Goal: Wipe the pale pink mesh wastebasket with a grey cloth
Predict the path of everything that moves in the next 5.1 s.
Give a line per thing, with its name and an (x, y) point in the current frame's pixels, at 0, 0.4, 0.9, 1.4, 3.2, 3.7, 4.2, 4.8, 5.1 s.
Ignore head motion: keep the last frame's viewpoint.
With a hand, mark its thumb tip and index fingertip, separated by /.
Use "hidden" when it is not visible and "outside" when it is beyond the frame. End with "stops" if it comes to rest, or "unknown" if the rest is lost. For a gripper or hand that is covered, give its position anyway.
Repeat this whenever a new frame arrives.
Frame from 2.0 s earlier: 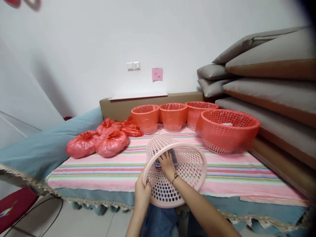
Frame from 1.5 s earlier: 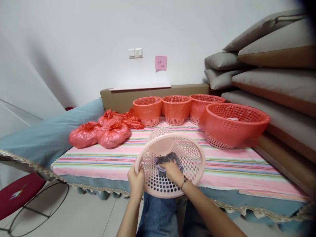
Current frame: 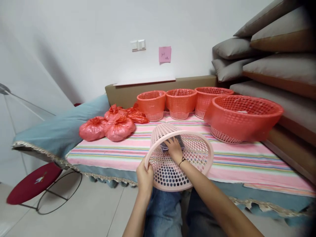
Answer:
pale pink mesh wastebasket: (177, 157) (179, 156) (179, 156) (173, 154) (172, 132) (167, 126) (171, 129) (180, 132) (185, 135)
grey cloth: (172, 143) (173, 152) (203, 194) (247, 157) (229, 156) stops
left hand: (151, 164)/(153, 155) (153, 166)/(154, 154) (155, 165)/(156, 153) (152, 163)/(152, 155) (150, 137)/(149, 136) (148, 121)/(148, 128) (148, 117)/(151, 111) (154, 117)/(155, 114) (150, 127)/(148, 124)
right hand: (170, 148)/(163, 141) (171, 155)/(165, 153) (208, 208)/(191, 199) (252, 158)/(248, 154) unknown

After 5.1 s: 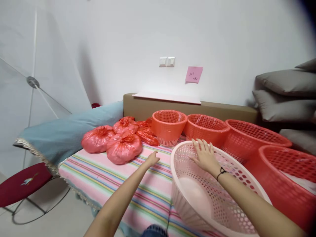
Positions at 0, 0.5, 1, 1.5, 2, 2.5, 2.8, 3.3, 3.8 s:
pale pink mesh wastebasket: (210, 191) (211, 181) (203, 183) (214, 205) stops
red plastic bin liner: (148, 137) (148, 135) (145, 166) outside outside (162, 157) (172, 109) (209, 148) (219, 167)
left hand: (161, 157)/(159, 151) (157, 143)/(158, 142) (129, 197)/(138, 192) outside outside unknown
right hand: (191, 154)/(193, 140) (196, 156)/(194, 138) (193, 157)/(187, 138) outside outside outside outside (294, 194)/(295, 164) (224, 144)/(214, 129)

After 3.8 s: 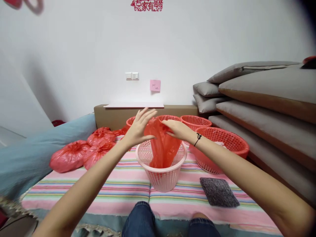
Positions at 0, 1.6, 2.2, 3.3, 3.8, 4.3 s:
red plastic bin liner: (162, 143) (163, 153) (162, 154) (164, 166) (162, 161) (160, 157)
left hand: (158, 139)/(155, 117) (151, 166)/(156, 159) (142, 160)/(142, 137) (150, 141)/(149, 145) unknown
right hand: (165, 131)/(160, 125) (185, 166)/(175, 150) (184, 166)/(184, 137) (176, 138)/(173, 144) unknown

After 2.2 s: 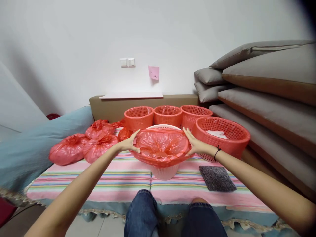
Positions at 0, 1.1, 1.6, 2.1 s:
red plastic bin liner: (162, 145) (165, 158) (162, 154) (161, 150)
left hand: (141, 151)/(141, 129) (149, 132)/(148, 137) unknown
right hand: (184, 156)/(184, 127) (176, 129)/(172, 134) unknown

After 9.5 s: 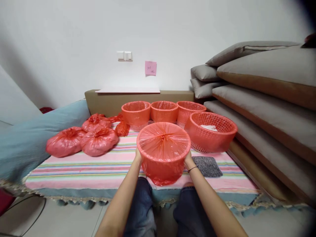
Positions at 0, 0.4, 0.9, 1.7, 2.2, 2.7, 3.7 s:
pale pink mesh wastebasket: (163, 153) (163, 152) (163, 152) (163, 152) (163, 152) (163, 152) (175, 173)
red plastic bin liner: (163, 148) (163, 148) (162, 150) (171, 156) (166, 153) (157, 148) (174, 173)
left hand: (144, 139)/(148, 140) (131, 132)/(133, 128) (130, 154)/(131, 151) (130, 151)/(129, 148) (136, 151)/(134, 148) (128, 156)/(127, 153) (150, 191)/(148, 200)

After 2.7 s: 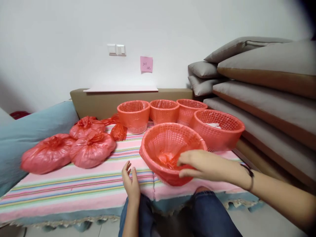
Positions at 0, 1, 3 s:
pale pink mesh wastebasket: (173, 155) (189, 180) (197, 185)
red plastic bin liner: (172, 155) (187, 179) (189, 180)
left hand: (133, 167)/(131, 162) (173, 215)/(169, 226) (163, 188)/(154, 168)
right hand: (178, 171)/(179, 170) (163, 179)/(161, 169) (165, 175)/(163, 157)

